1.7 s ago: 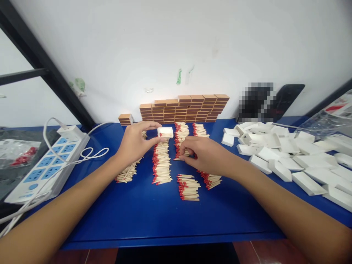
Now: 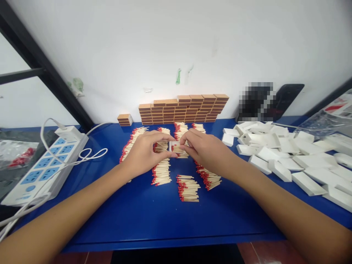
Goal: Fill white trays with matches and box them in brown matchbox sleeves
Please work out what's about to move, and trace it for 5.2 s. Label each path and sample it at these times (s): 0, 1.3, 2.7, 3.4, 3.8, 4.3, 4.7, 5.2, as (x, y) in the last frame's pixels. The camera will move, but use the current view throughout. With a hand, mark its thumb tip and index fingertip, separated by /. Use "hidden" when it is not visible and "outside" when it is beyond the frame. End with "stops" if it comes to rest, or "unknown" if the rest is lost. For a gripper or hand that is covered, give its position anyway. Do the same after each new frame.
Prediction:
white matchbox tray: (175, 147) (170, 137) (175, 146) (175, 145) (175, 146) (176, 144) (175, 145) (171, 140)
few red-tipped matches: hidden (180, 159) (177, 146) (177, 145) (176, 145) (176, 140) (175, 143) hidden
left hand: (180, 154)/(176, 142) (169, 144)/(165, 132) (178, 155)/(174, 139) (178, 154)/(174, 140) (178, 153)/(174, 140) (178, 153)/(173, 139) (177, 152)/(173, 139) (171, 146)/(167, 134)
right hand: (184, 145)/(184, 147) (186, 157)/(188, 160) (182, 146)/(183, 147) (181, 145)/(182, 147) (181, 144)/(182, 147) (179, 140)/(181, 143) (182, 142)/(181, 143) (187, 160)/(187, 162)

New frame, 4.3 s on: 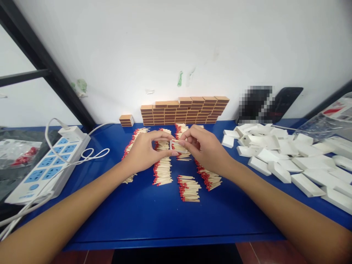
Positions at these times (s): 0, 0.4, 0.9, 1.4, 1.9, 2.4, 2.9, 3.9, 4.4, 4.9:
few red-tipped matches: hidden hidden (182, 159) (182, 159) (186, 166) (182, 164) (181, 165) (182, 164) (184, 163) (180, 167)
left hand: (179, 154)/(175, 140) (178, 153)/(174, 140) (173, 147)/(168, 135) (173, 150)/(170, 137) stops
right hand: (180, 141)/(182, 144) (183, 143)/(182, 144) (188, 161)/(188, 162) (186, 157)/(187, 160) (193, 165)/(189, 166) (189, 160)/(190, 164) (187, 164)/(188, 166) (189, 161)/(194, 165) (191, 161)/(195, 166) (179, 170)/(188, 170)

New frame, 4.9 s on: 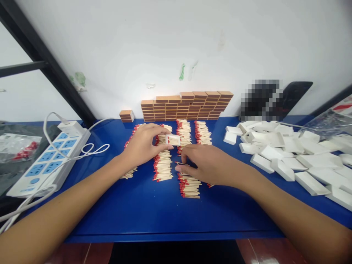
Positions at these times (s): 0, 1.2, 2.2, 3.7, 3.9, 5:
few red-tipped matches: (180, 164) (177, 141) hidden hidden hidden hidden
few red-tipped matches: hidden (191, 169) (189, 169) (183, 162) (183, 161) (183, 159)
left hand: (173, 147)/(170, 134) (180, 154)/(177, 139) (177, 148)/(173, 135) stops
right hand: (179, 166)/(189, 166) (180, 145)/(183, 149) (196, 170)/(203, 169) (184, 160)/(187, 163) (184, 158)/(188, 163) (186, 157)/(190, 160)

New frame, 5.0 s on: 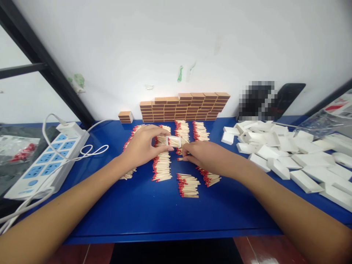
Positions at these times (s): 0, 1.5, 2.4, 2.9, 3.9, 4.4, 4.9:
few red-tipped matches: (181, 159) (182, 160) (182, 162) (179, 142) hidden hidden hidden
right hand: (184, 157)/(189, 160) (187, 158)/(189, 158) (187, 160)/(189, 161) (186, 143)/(186, 144) (187, 149)/(188, 152) (187, 155)/(189, 158) (188, 157)/(190, 162)

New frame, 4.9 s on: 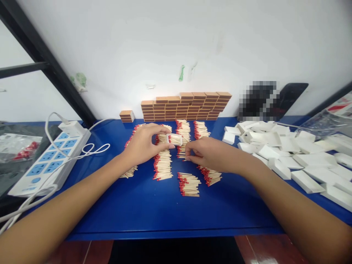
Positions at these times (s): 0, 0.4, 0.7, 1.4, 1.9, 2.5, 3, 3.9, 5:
few red-tipped matches: (186, 160) (181, 160) (183, 160) (185, 162) (185, 162) (185, 162) (183, 163) (181, 164) (179, 143)
right hand: (189, 157)/(190, 161) (187, 158)/(190, 162) (193, 158)/(193, 161) (187, 154)/(189, 157) (189, 155)/(191, 158) (189, 157)/(193, 161) (186, 163)/(189, 164) (186, 162)/(191, 165) (184, 144)/(184, 145)

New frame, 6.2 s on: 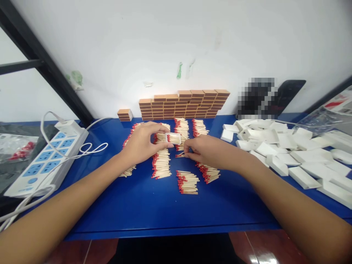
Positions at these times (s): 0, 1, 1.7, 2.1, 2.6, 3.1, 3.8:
white matchbox tray: (174, 138) (174, 138) (174, 138) (175, 140) (179, 145) (179, 145) (174, 138)
few red-tipped matches: (180, 155) (179, 160) (178, 162) (182, 147) (180, 145) (179, 143) hidden
left hand: (174, 145)/(171, 133) (175, 145)/(170, 133) (175, 146)/(171, 133) (176, 148)/(171, 135) (179, 156)/(178, 141) (180, 154)/(177, 139) (175, 144)/(171, 133)
right hand: (187, 153)/(188, 156) (185, 159)/(189, 161) (191, 164)/(191, 166) (190, 153)/(189, 153) (185, 149)/(187, 149) (184, 144)/(184, 146) (187, 152)/(185, 153)

